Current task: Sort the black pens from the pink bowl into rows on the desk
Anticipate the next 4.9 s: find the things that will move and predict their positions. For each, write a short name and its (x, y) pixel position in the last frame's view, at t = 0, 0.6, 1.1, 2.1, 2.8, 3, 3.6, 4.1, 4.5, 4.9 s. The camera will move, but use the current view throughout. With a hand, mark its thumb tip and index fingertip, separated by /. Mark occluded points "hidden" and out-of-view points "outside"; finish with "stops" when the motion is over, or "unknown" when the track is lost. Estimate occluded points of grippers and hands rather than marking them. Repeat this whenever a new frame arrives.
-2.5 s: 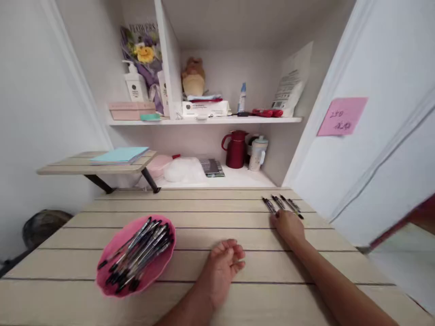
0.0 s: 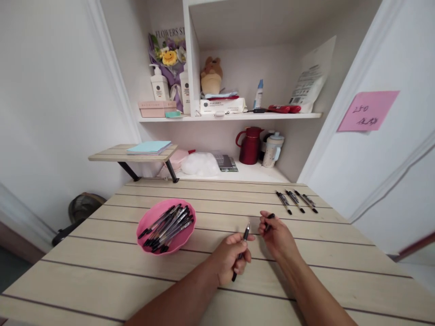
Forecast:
clear and black pen cap: (269, 220) (257, 224) (257, 224) (264, 223) (253, 227) (251, 227) (252, 213) (271, 195) stops
left hand: (249, 244)/(252, 240) (245, 237)/(246, 240) (246, 238)/(244, 241) (243, 235)/(250, 244) (244, 239)/(245, 246) stops
right hand: (263, 216)/(263, 214) (248, 220)/(246, 225) (247, 221)/(249, 229) (253, 220)/(248, 219) (253, 227)/(254, 230) (253, 216)/(253, 218) (257, 216)/(257, 218) (275, 197)/(275, 198) (286, 198)/(283, 200) (285, 212)/(282, 211)

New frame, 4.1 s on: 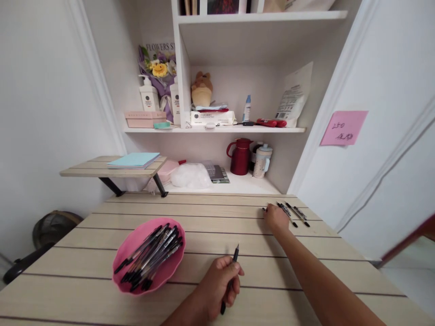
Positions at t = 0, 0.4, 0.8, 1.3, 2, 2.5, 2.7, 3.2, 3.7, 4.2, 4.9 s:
left hand: (240, 264)/(241, 273) (240, 265)/(241, 274) (240, 266)/(241, 274) (241, 266)/(241, 274) (240, 266)/(242, 275) (240, 266)/(242, 274) (240, 266)/(242, 274) (241, 266)/(242, 276) (242, 266)/(242, 274) (241, 266)/(243, 275) (230, 250)/(248, 272)
right hand: (268, 212)/(268, 212) (279, 213)/(276, 214) (279, 229)/(276, 227) (272, 222)/(272, 217) (270, 221)/(274, 223) (271, 218)/(274, 221) (271, 219)/(274, 220) (272, 220)/(275, 223) (276, 221)/(278, 225) (271, 219)/(274, 219) (259, 269)/(252, 267)

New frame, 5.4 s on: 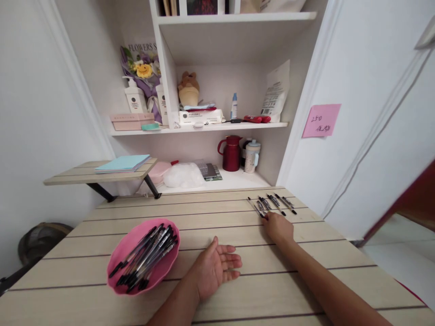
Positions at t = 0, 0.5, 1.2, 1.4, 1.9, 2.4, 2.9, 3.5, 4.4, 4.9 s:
clear and black pen cap: hidden hidden hidden hidden hidden hidden hidden (227, 235) (243, 231) (241, 235)
left hand: (217, 237)/(233, 250) (219, 239)/(234, 251) (221, 240)/(234, 252) (221, 240)/(235, 252) (228, 250)/(234, 251) (150, 244)/(150, 244) (146, 245)/(147, 247) (229, 251)/(227, 253) (232, 258)/(232, 250) (230, 253)/(229, 252)
right hand: (265, 219)/(266, 222) (272, 222)/(273, 224) (270, 221)/(272, 224) (269, 220)/(271, 224) (265, 237)/(269, 245) (255, 270)/(258, 278) (249, 271)/(257, 281) (224, 233)/(229, 244) (243, 226)/(244, 224) (228, 231)/(234, 240)

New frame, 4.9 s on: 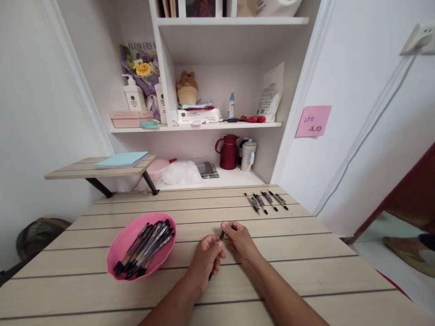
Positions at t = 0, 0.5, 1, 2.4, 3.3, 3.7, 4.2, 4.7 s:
black pen: (216, 254) (215, 254) (215, 254) (212, 254) (209, 245) (208, 243) (210, 245) (211, 245)
clear and black pen cap: (235, 227) (234, 228) (232, 239) hidden (217, 226) (228, 216) (242, 198) (243, 200)
left hand: (224, 243)/(222, 243) (222, 242)/(221, 245) (222, 242)/(221, 245) (219, 240)/(221, 244) (220, 234)/(217, 240) (218, 235)/(217, 234) (221, 238)/(221, 238) (221, 240)/(222, 239)
right hand: (222, 224)/(227, 232) (223, 223)/(226, 232) (226, 224)/(222, 229) (228, 224)/(231, 224) (226, 224)/(230, 226) (233, 220)/(234, 223) (246, 200)/(245, 199) (254, 202)/(253, 202)

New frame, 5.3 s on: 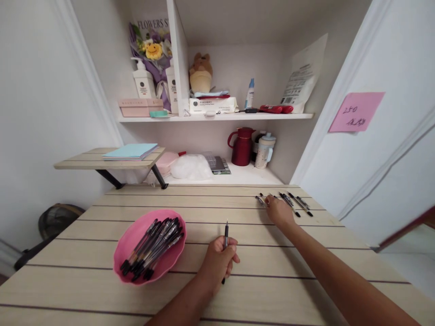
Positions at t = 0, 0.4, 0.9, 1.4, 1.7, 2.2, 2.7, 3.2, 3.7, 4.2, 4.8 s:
black pen: (264, 199) (264, 199) (264, 199) (264, 199) (264, 199) (264, 199) (264, 199) (264, 199) (273, 207) (271, 204) (272, 208)
black pen: (225, 253) (225, 253) (228, 252) (223, 238) (251, 210) (259, 204) stops
left hand: (236, 246)/(236, 244) (236, 246)/(236, 244) (233, 240)/(235, 244) (221, 232)/(224, 229) (220, 231)/(225, 227) (224, 233)/(228, 230) (225, 233)/(229, 231) (228, 237)/(231, 232) (218, 237)/(218, 231) (227, 258)/(231, 251) (208, 243)/(212, 232)
right hand: (270, 206)/(267, 204) (267, 208)/(265, 204) (250, 239)/(251, 245) (234, 260)/(232, 260) (260, 224)/(258, 223) (264, 216)/(266, 217) (265, 216)/(269, 219) (268, 238)/(269, 243) (281, 220)/(286, 224) (279, 218)/(281, 219) (276, 225)/(279, 226)

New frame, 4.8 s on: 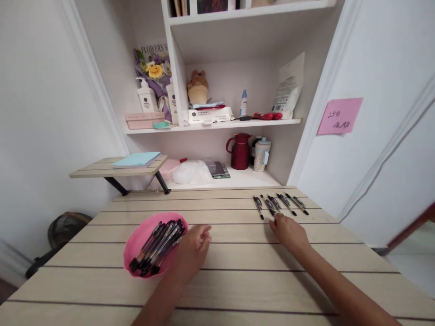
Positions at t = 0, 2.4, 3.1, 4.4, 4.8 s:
black pen: hidden (235, 252) (229, 263) (227, 264) (227, 259)
clear and black pen cap: hidden (241, 233) (243, 225) (245, 233) (244, 229)
left hand: (208, 240)/(211, 230) (240, 257)/(243, 249) (237, 256)/(237, 251) (232, 249)/(234, 251) (231, 247)/(234, 248)
right hand: (273, 223)/(276, 225) (234, 228)/(233, 235) (241, 224)/(243, 232) (234, 232)/(237, 238) (237, 228)/(233, 229)

